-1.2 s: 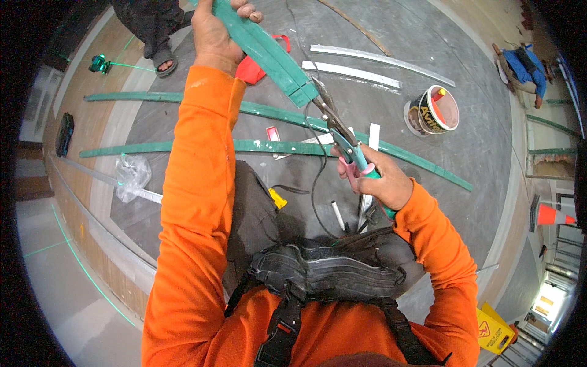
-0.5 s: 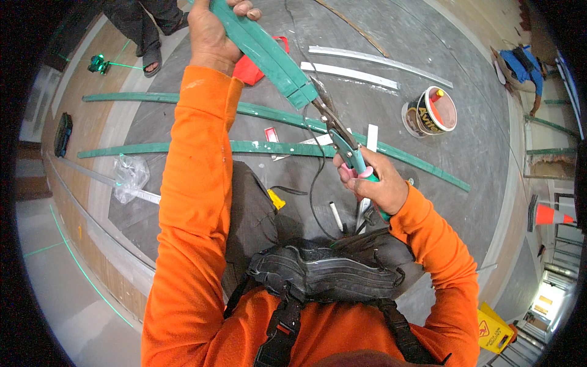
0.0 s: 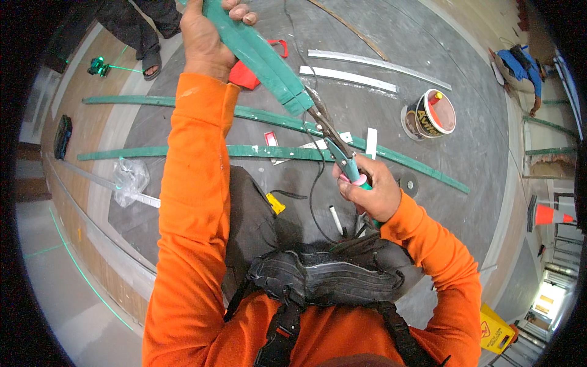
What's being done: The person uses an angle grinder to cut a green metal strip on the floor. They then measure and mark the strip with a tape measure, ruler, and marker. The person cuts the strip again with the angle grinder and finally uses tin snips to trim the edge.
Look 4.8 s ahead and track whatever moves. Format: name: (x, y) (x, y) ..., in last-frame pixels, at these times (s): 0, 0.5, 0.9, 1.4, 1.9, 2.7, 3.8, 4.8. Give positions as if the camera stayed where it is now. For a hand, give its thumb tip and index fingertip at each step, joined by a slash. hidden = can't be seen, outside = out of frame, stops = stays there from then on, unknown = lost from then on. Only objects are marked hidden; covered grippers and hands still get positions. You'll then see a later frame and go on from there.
short green metal channel: (254, 53) (227, 49) (225, 50) (242, 52) (240, 55) (244, 52) (256, 56) (251, 56)
left hand: outside outside/(198, 10) (158, 9)/(193, 13) (171, 2)/(206, 7) (167, 3)/(202, 8) (175, 9)/(208, 1) outside outside
right hand: (342, 189)/(340, 179) (347, 190)/(342, 152) (354, 204)/(335, 175) (346, 198)/(332, 174) (339, 194)/(336, 181) (353, 194)/(337, 164) (354, 196)/(334, 164) (347, 195)/(336, 170)

